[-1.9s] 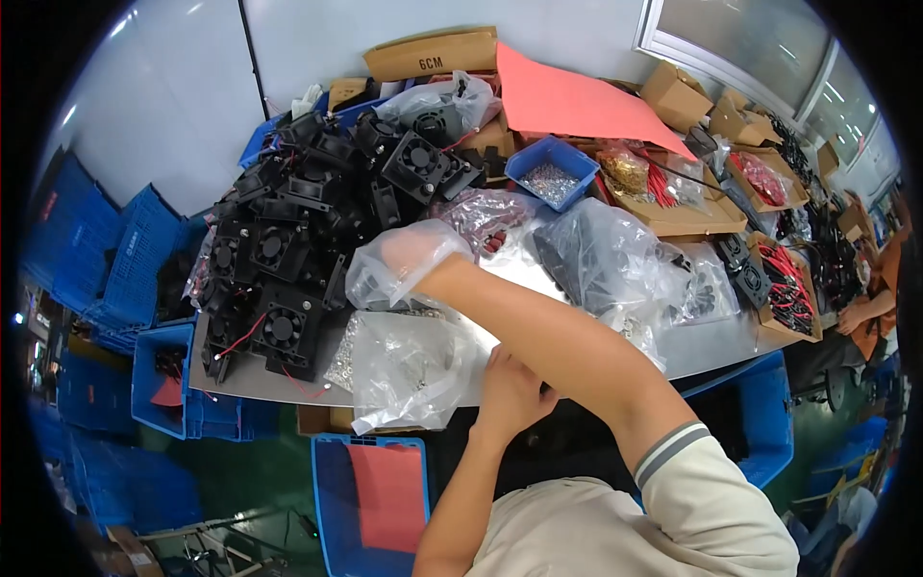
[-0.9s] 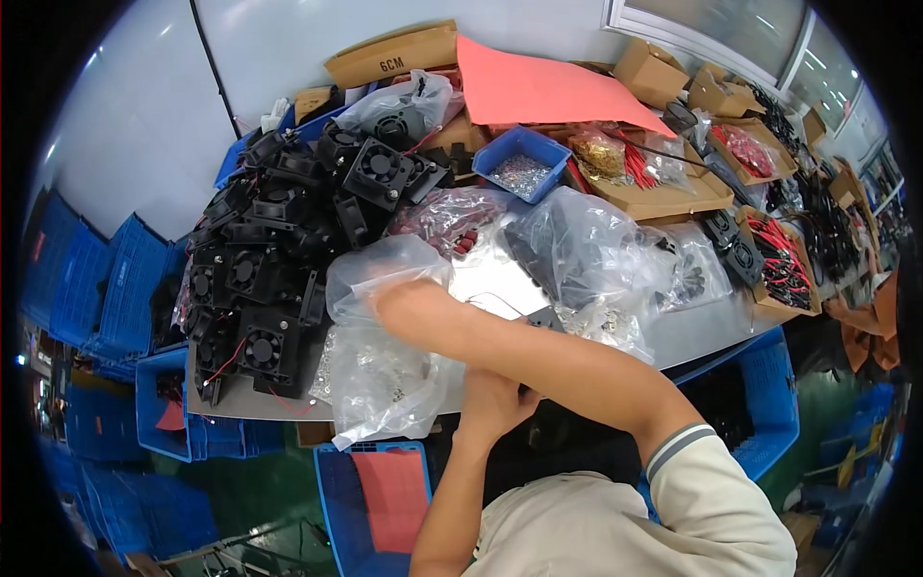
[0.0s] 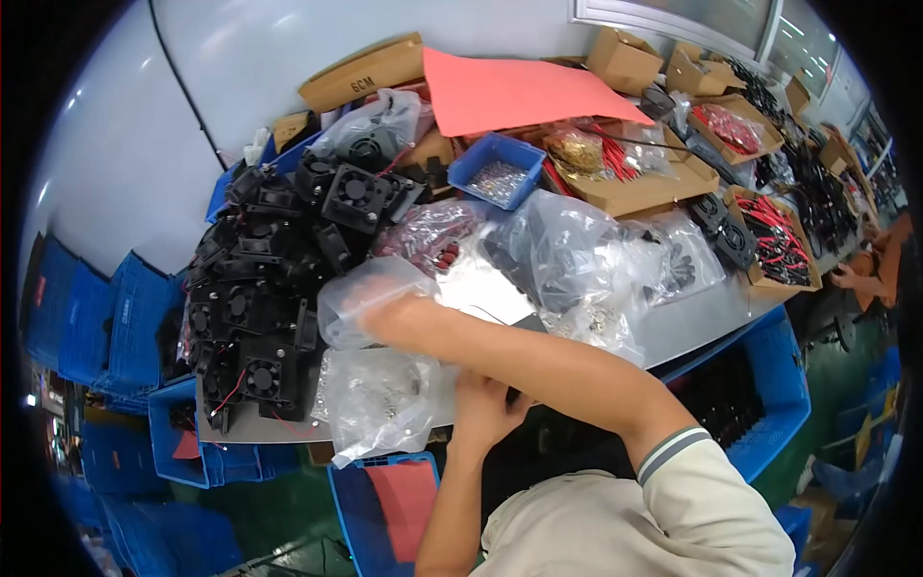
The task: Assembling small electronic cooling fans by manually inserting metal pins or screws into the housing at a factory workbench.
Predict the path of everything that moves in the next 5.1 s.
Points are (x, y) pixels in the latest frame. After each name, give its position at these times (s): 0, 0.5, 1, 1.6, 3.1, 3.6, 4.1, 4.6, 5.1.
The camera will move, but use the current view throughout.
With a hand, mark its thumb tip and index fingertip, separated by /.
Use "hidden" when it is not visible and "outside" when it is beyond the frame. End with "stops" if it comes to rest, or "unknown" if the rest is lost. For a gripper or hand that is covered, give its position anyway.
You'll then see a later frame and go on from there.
black cooling fan on mounting plate: (528, 327) (518, 359) stops
right hand: (364, 326)/(355, 318) (546, 349)/(534, 342) (565, 345)/(562, 342) (595, 326)/(590, 317) (555, 350)/(552, 343) (401, 418)/(391, 408) (393, 414)/(394, 406) (558, 362)/(548, 349) (555, 367)/(547, 355)

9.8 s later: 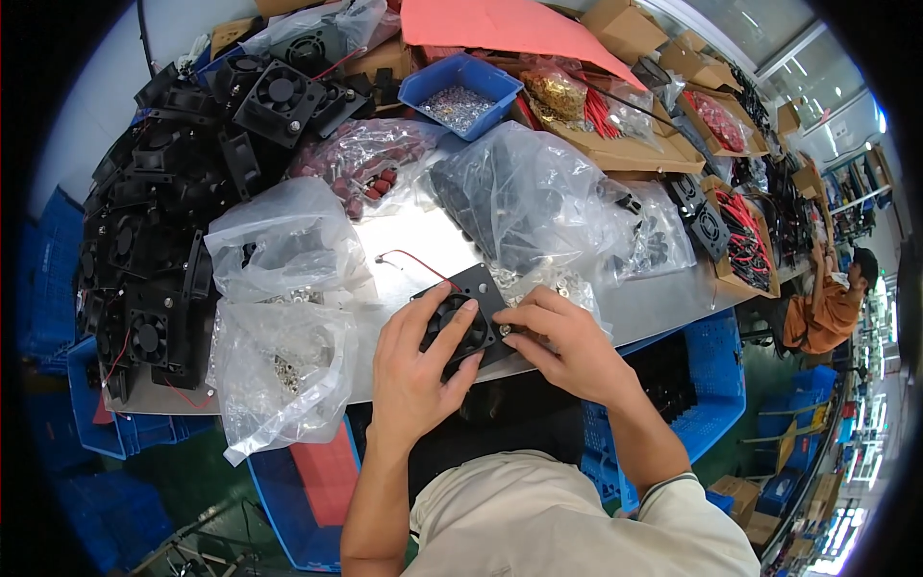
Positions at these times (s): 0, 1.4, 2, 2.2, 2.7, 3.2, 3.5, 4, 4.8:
black cooling fan on mounting plate: (463, 319) (466, 318) (466, 318) (465, 318) (467, 318) (467, 319) (465, 319) (461, 318) (199, 48)
left hand: (466, 356)/(473, 304) (466, 356)/(473, 304) (466, 356)/(473, 304) (466, 356)/(473, 304) (466, 356)/(472, 304) (464, 356)/(470, 306) (463, 353)/(466, 300) (468, 351)/(464, 299) (222, 55)/(214, 45)
right hand: (514, 342)/(504, 323) (519, 336)/(508, 323) (511, 339)/(512, 321) (511, 339)/(512, 320) (519, 349)/(512, 318) (515, 360)/(508, 325) (511, 357)/(503, 328) (527, 346)/(524, 336) (519, 332)/(515, 328)

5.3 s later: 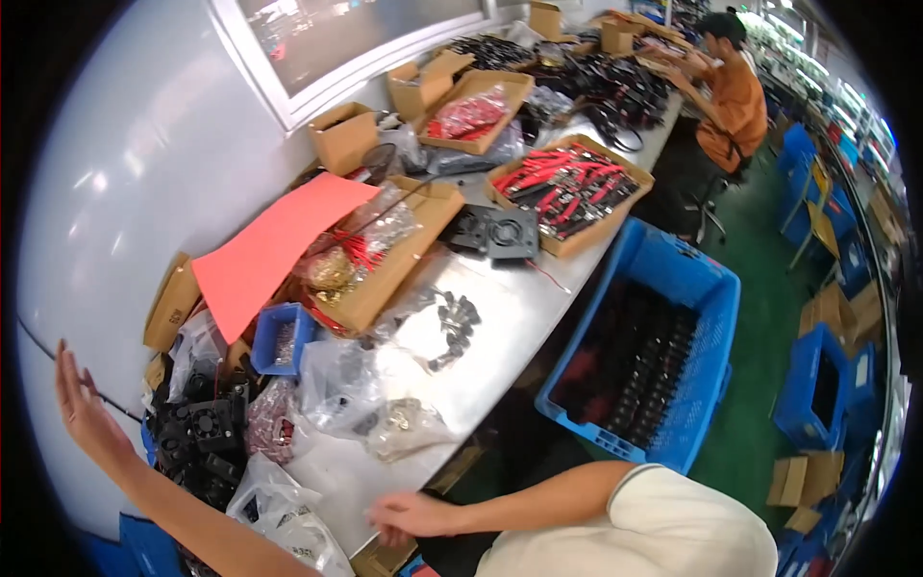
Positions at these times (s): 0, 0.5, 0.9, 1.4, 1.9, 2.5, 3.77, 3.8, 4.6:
black cooling fan on mounting plate: (512, 234) (512, 234) (512, 234) (512, 234) (512, 234) (512, 234) (508, 232) (511, 232) (403, 492)
left hand: (68, 370)/(63, 350) (96, 430)/(84, 394) (395, 441)/(389, 425) unknown
right hand: (369, 517)/(376, 535) outside (435, 532)/(440, 561) outside (472, 505)/(462, 508) (431, 531)/(392, 505) (523, 233)/(515, 214) (525, 227)/(518, 210) (417, 320)/(406, 312)

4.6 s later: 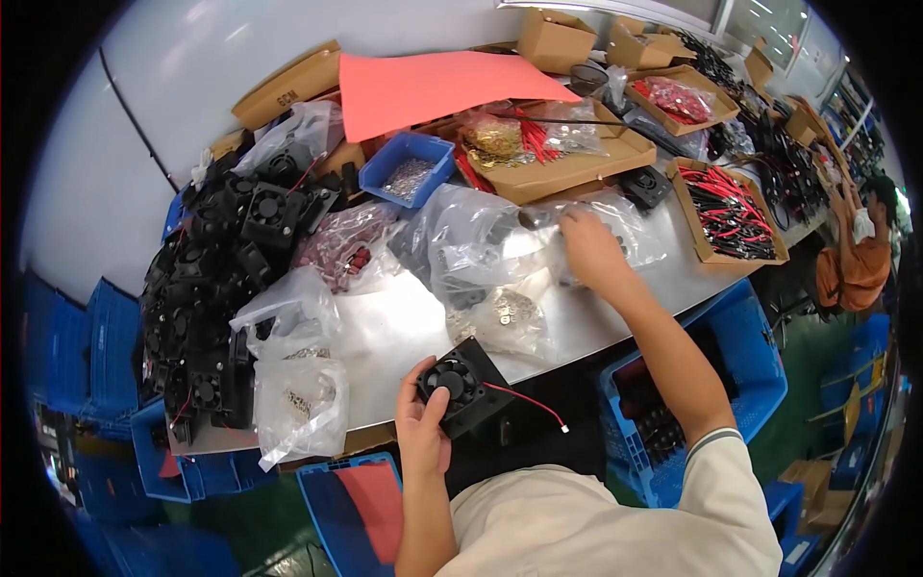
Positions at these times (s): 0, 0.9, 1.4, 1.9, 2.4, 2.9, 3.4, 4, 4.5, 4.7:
black cooling fan on mounting plate: (461, 387) (457, 389) (437, 378) (412, 365) (422, 363) stops
large clear bag of black parts: (469, 242) (447, 248) (454, 243) stops
black binding post with metal pin: hidden hidden hidden (542, 234) (471, 382) (524, 344) (502, 377) (499, 385) (533, 362) (522, 383)
small black plastic washer: hidden hidden hidden hidden hidden (463, 387) hidden hidden (475, 388) (487, 391)
left hand: (444, 390)/(429, 358) (445, 393)/(429, 362) (428, 390)/(407, 356) (418, 406)/(378, 374) (468, 390)/(460, 364) (459, 388)/(456, 373) (490, 389)/(485, 369) (489, 394)/(482, 380) (487, 398)/(481, 362) (495, 404)/(488, 361)
right hand: (566, 234)/(558, 221) (485, 251)/(471, 244) (482, 267)/(470, 259) (546, 234)/(534, 226) (488, 387)/(473, 374) (533, 352)/(523, 329) (515, 382)/(507, 364) (509, 397)/(505, 377) (535, 378)/(533, 358) (531, 394)/(528, 375)

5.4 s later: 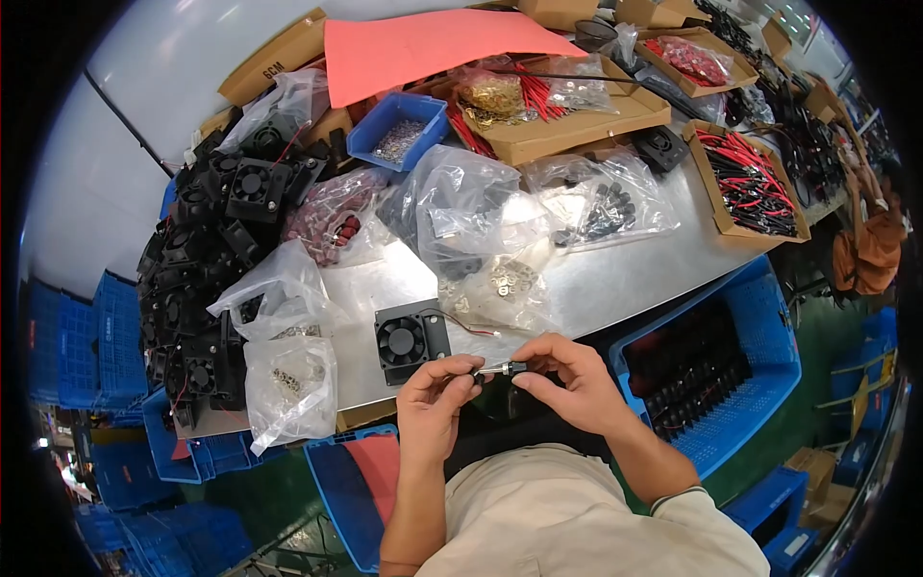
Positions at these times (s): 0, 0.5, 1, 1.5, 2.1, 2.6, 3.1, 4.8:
black cooling fan on mounting plate: (412, 340) (412, 340) (412, 340) (409, 351) (416, 343) (427, 333) (438, 323) hidden
small clear plastic parts bag: (273, 291) (273, 291) (273, 291) (273, 291) (273, 291) (273, 291) (314, 257) (283, 289)
black binding post with metal pin: (513, 368) (513, 374) (502, 368) (471, 359) (450, 348) hidden hidden hidden
left hand: (471, 381)/(465, 360) (474, 382)/(472, 359) (458, 392)/(442, 336) (418, 385)/(390, 323) (428, 371)/(408, 320) (443, 365)/(430, 334) (453, 348)/(431, 304) unknown
right hand: (521, 382)/(515, 360) (524, 384)/(518, 361) (509, 387)/(503, 364) (478, 372)/(473, 351) (468, 362)/(458, 339) (318, 319)/(297, 316) (311, 257)/(304, 245) (517, 278)/(519, 270)

